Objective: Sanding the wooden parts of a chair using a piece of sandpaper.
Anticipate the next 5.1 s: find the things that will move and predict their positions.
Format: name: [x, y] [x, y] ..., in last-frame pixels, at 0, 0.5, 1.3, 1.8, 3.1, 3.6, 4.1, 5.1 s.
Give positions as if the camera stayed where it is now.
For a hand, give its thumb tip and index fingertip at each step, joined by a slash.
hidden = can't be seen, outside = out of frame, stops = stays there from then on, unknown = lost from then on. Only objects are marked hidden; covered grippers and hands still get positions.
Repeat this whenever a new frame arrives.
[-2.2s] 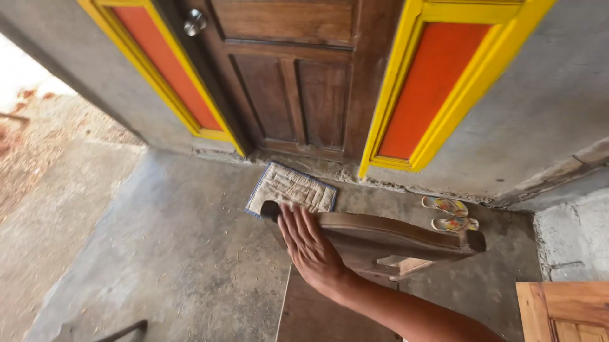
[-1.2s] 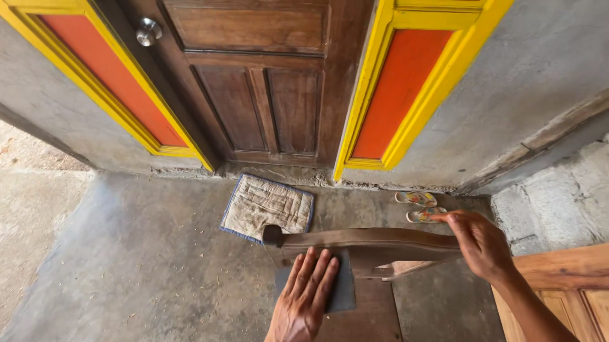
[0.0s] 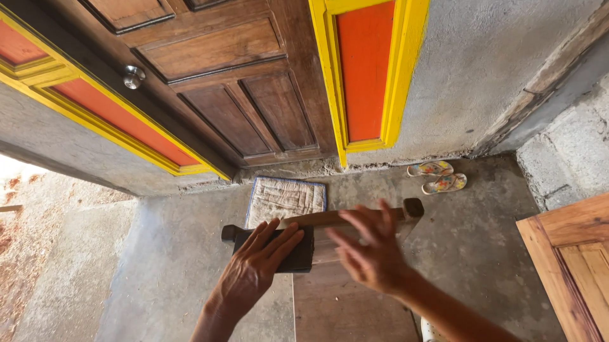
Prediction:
dark folded sandpaper: [275, 249] [297, 254] [359, 245] [317, 303] [218, 204] [219, 217] [221, 216] [228, 216]
left hand: [272, 260]/[297, 229] [293, 263]/[320, 231] [373, 258]/[375, 226] [312, 317]/[317, 287] [246, 199]/[232, 177] [243, 195]/[226, 173] [247, 201]/[226, 181] [244, 203]/[231, 173]
right hand: [341, 245]/[334, 224] [330, 244]/[328, 233] [386, 239]/[385, 227] [404, 246]/[397, 225] [297, 210]/[304, 187] [296, 209]/[299, 185] [297, 209]/[295, 178] [299, 205]/[296, 171]

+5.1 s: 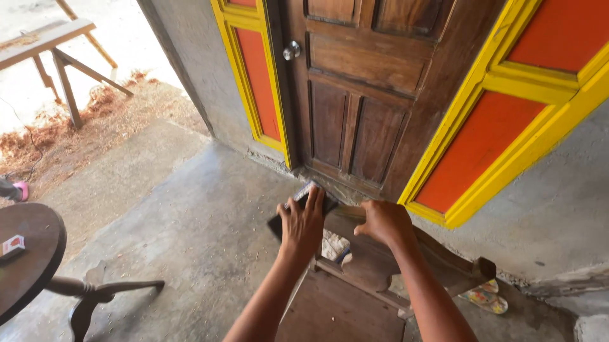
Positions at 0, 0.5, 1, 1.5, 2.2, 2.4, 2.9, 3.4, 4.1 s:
dark folded sandpaper: [302, 214] [288, 250] [303, 214] [304, 204] [306, 208] [311, 195] [302, 200] [301, 197] [292, 217]
left hand: [318, 210]/[319, 184] [308, 248]/[307, 221] [320, 214]/[320, 187] [323, 205]/[316, 182] [320, 204]/[319, 177] [317, 203]/[325, 176] [312, 211]/[332, 190] [308, 206]/[330, 186] [305, 221]/[317, 197]
right hand: [356, 232]/[365, 206] [364, 231]/[372, 209] [382, 237]/[411, 227] [384, 236]/[410, 218] [384, 231]/[410, 208] [384, 233]/[410, 217] [385, 235]/[411, 212] stops

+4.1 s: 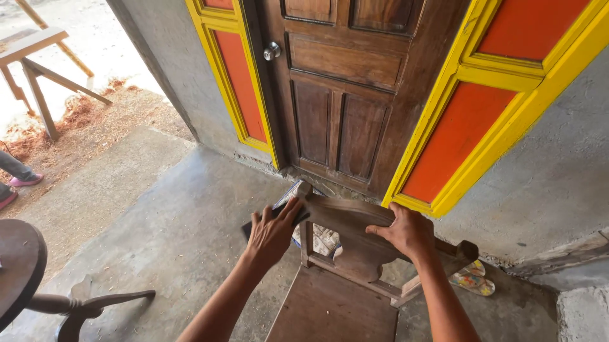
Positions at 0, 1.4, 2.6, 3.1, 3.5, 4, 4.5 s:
dark folded sandpaper: [276, 219] [293, 180] [298, 195] [308, 191] [307, 209] [296, 194] [303, 204]
left hand: [289, 222]/[301, 198] [305, 197]/[316, 180] [311, 203]/[302, 176] [320, 205]/[309, 178] [316, 213]/[304, 189] [310, 198]/[302, 171] [314, 208]/[303, 184]

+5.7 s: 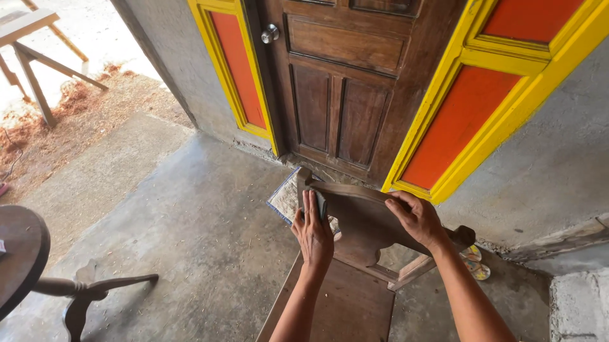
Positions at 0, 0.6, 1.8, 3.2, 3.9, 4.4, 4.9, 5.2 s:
dark folded sandpaper: [315, 206] [290, 179] [289, 177] hidden [280, 267] [407, 233] [448, 221] [450, 222]
left hand: [325, 215]/[310, 190] [305, 187]/[310, 164] [302, 178]/[306, 155] unknown
right hand: [387, 202]/[388, 200] [383, 202]/[391, 204] [383, 206]/[392, 205] [297, 160]/[311, 167] [433, 238]/[445, 218] [416, 229]/[417, 208] [418, 235]/[414, 225] [416, 235]/[412, 227]

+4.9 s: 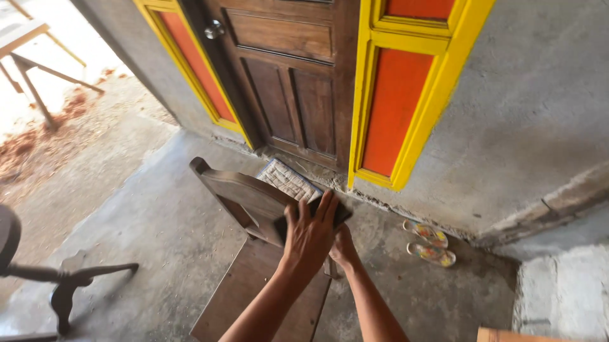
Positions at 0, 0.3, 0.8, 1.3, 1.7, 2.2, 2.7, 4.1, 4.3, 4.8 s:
dark folded sandpaper: [312, 219] [311, 220] [310, 240] [308, 239] [305, 246] [308, 229] [308, 230] [314, 223] [312, 245] [311, 226]
left hand: [325, 227]/[331, 196] [324, 232]/[327, 198] [325, 245]/[328, 210] [324, 252]/[322, 209] [324, 247]/[319, 211] [328, 232]/[323, 203] [320, 243]/[322, 207] [331, 233]/[328, 198] [331, 245]/[327, 211] [329, 231]/[325, 200]

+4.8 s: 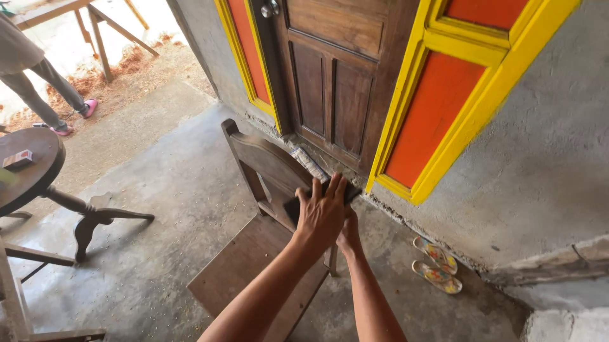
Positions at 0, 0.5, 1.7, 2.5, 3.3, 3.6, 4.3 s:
dark folded sandpaper: [322, 199] [319, 209] [322, 209] [325, 197] [315, 217] [318, 210] [318, 209]
left hand: [337, 208]/[340, 178] [335, 218]/[341, 185] [331, 216]/[344, 183] [336, 213]/[344, 177] [329, 228]/[343, 195] [327, 226]/[345, 191] [322, 226]/[337, 190]
right hand: [334, 204]/[331, 193] [332, 205]/[334, 188] [338, 203]/[336, 190] [327, 212]/[329, 199] [324, 212]/[337, 190] [326, 212]/[337, 192] [338, 205]/[340, 190]

